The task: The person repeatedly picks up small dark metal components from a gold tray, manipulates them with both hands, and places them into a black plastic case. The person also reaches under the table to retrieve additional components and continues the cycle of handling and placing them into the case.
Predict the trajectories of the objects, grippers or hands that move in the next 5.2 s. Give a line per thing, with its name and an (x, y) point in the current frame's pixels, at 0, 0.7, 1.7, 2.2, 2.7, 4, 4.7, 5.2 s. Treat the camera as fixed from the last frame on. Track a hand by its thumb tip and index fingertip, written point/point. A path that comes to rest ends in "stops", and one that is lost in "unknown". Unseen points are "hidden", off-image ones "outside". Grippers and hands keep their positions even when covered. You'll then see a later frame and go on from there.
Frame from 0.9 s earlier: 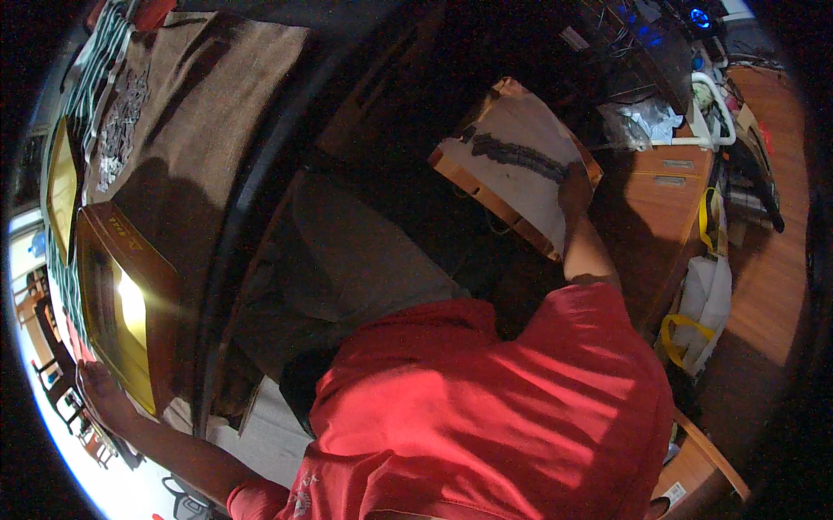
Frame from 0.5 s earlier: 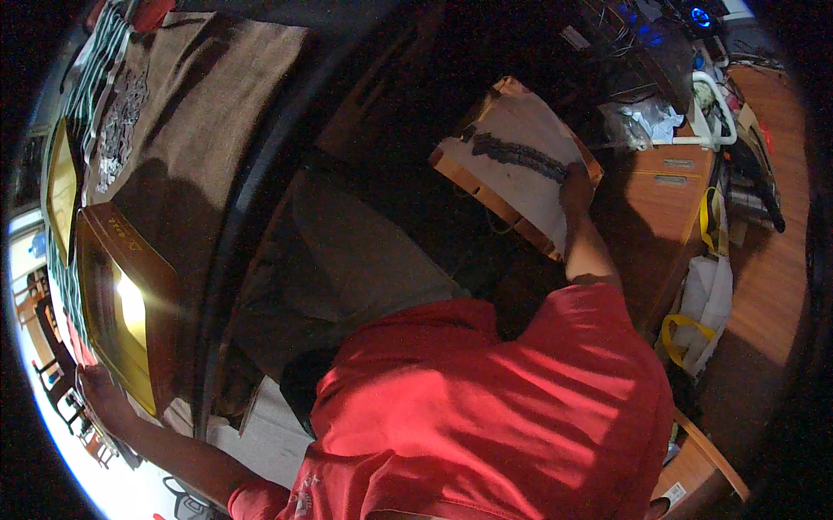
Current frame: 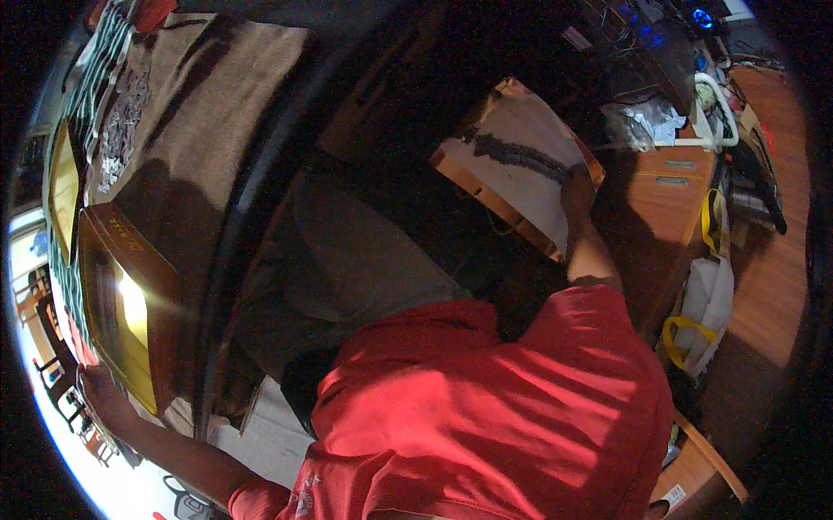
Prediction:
left hand: (86, 374)/(87, 364) (94, 381)/(86, 370) (63, 343)/(65, 331) (67, 343)/(68, 331) (66, 341)/(67, 329) (68, 357)/(65, 341) (76, 354)/(72, 344) (78, 357)/(75, 346)
right hand: (572, 175)/(574, 168) (568, 178)/(576, 175) (536, 152)/(543, 145) (539, 151)/(546, 142) (545, 160)/(552, 150) (548, 198)/(556, 189) (550, 198)/(554, 193) (546, 205)/(553, 195)

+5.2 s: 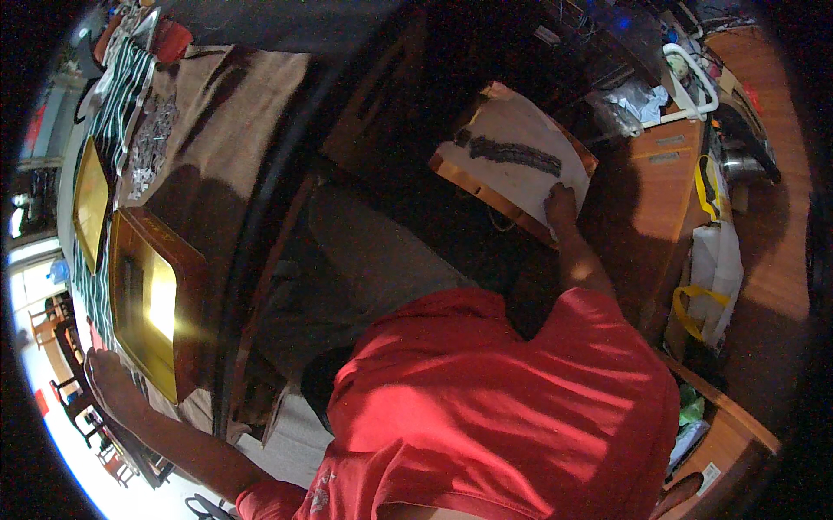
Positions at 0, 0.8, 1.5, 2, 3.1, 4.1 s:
small stack of dark metal plates: (556, 191) (420, 213) (108, 296) (118, 304) (126, 306) (126, 297)
left hand: (100, 356)/(98, 347) (95, 334)/(98, 326) (98, 306)/(104, 274) (106, 306)/(111, 271) (126, 305)/(123, 284) (127, 303)/(131, 279)
right hand: (548, 202)/(553, 190) (556, 182)/(552, 177) (97, 294)/(95, 286) (122, 302)/(89, 292) (148, 318)/(107, 316) (148, 322)/(111, 313)

